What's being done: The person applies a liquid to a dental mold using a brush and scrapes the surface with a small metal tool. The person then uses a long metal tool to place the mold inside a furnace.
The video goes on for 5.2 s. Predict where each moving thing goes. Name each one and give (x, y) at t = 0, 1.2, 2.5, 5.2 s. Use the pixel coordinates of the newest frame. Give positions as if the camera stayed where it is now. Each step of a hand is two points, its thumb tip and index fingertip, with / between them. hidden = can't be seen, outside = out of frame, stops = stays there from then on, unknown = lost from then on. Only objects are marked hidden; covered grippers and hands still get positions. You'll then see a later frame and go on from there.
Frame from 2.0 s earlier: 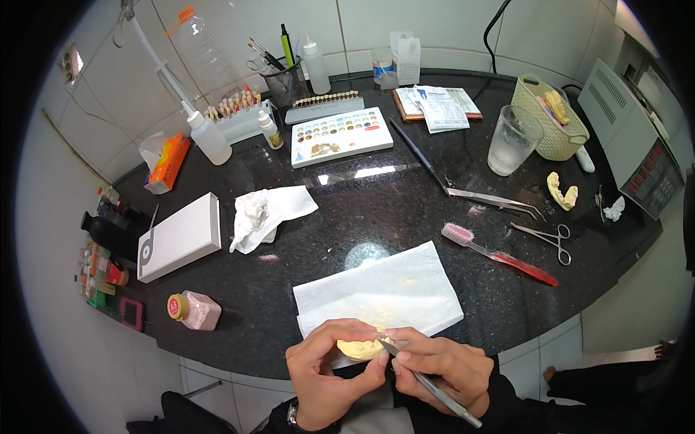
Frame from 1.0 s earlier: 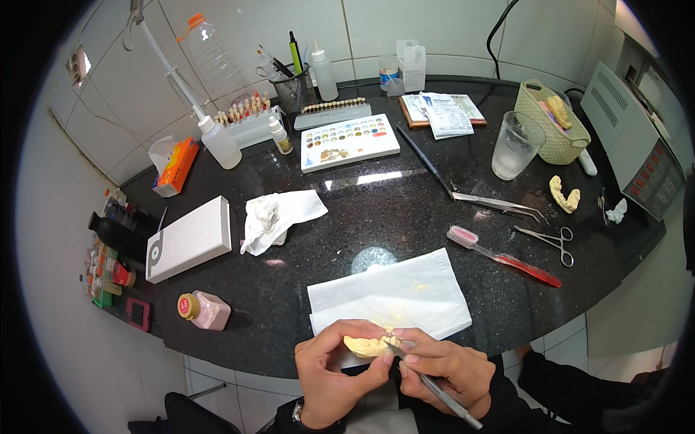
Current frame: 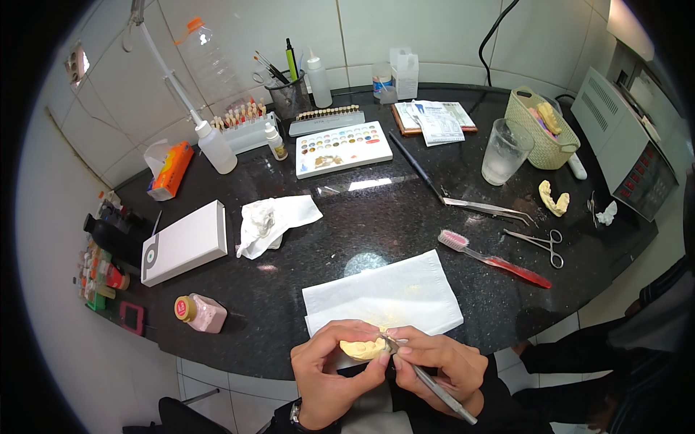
yellow dental mold: (363, 349) (333, 309) stops
small metal carving knife: (427, 379) (462, 308) stops
left hand: (385, 356)/(373, 335) (341, 328)/(330, 309) unknown
right hand: (394, 364)/(404, 349) (484, 294)/(480, 274) (476, 331)/(490, 315) unknown

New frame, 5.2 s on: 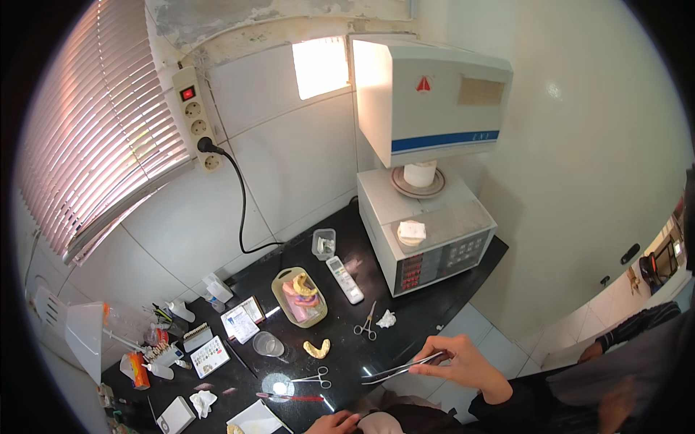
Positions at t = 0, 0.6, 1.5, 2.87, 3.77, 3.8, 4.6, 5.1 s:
long curved metal tweezers: (405, 368) (357, 331) (482, 255) (449, 178) (452, 179) (451, 179) (456, 188) (474, 252)
left hand: (359, 420)/(357, 420) (351, 320)/(377, 317) (463, 291)/(469, 295) (420, 328)/(426, 328) (419, 328)/(424, 328) (419, 328)/(424, 328) (421, 325)/(427, 326) (462, 260)/(462, 259)
right hand: (416, 369)/(420, 362) (372, 346)/(372, 350) (497, 260)/(491, 275) (455, 174)/(453, 186) (459, 177)/(462, 188) (460, 177)/(462, 188) (464, 185)/(462, 199) (478, 251)/(475, 267)

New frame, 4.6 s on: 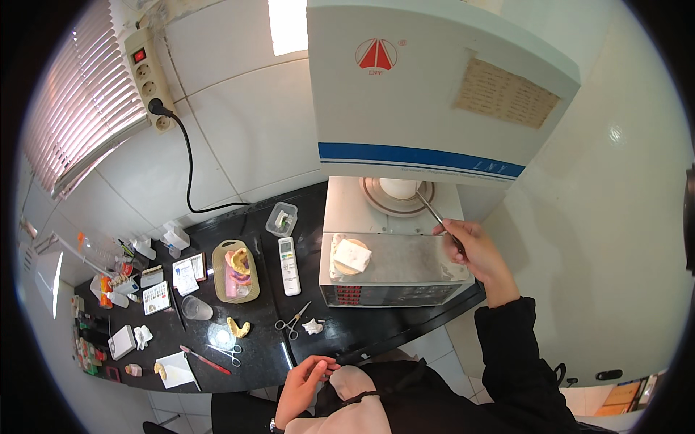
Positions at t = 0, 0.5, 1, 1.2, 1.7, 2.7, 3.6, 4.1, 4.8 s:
long curved metal tweezers: (438, 217) (407, 321) (336, 343) (342, 347) (356, 350) (416, 305) (435, 214) (432, 212) (436, 206)
left hand: (322, 361)/(334, 362) (382, 329)/(393, 319) (315, 314)/(343, 330) (329, 322)/(357, 340) (341, 328)/(372, 335) (374, 321)/(381, 299) (334, 344)/(341, 336) (325, 346)/(334, 339) (330, 340)/(339, 334)
right hand: (447, 220)/(438, 235) (413, 323)/(403, 337) (497, 276)/(427, 271) (502, 287)/(422, 290) (404, 397)/(398, 315) (415, 314)/(408, 311) (444, 216)/(432, 227) (438, 211)/(427, 224) (441, 207)/(435, 220)

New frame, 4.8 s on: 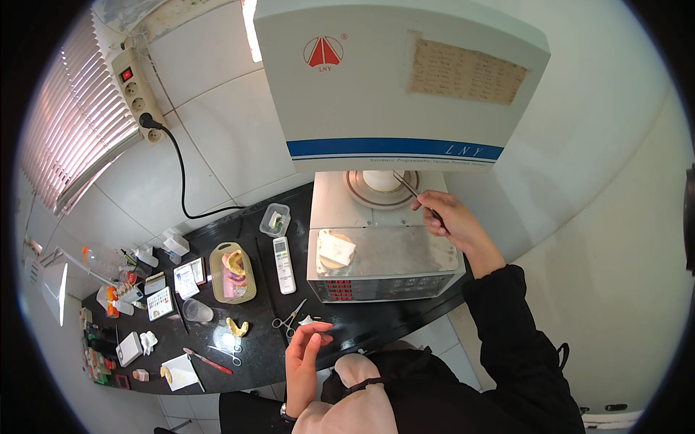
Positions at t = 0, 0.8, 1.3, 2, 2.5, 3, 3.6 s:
long curved metal tweezers: (417, 195) (415, 196) (418, 196) (416, 195) (417, 195) (419, 200) (425, 234)
beige firing tray: hidden hidden hidden hidden hidden (398, 175) (403, 197)
right hand: (422, 196)/(418, 210) (421, 195)/(416, 210) (421, 192)/(414, 209) (418, 192)/(416, 210) (420, 195)/(421, 212) (425, 203)/(427, 221) (434, 240)/(434, 257)

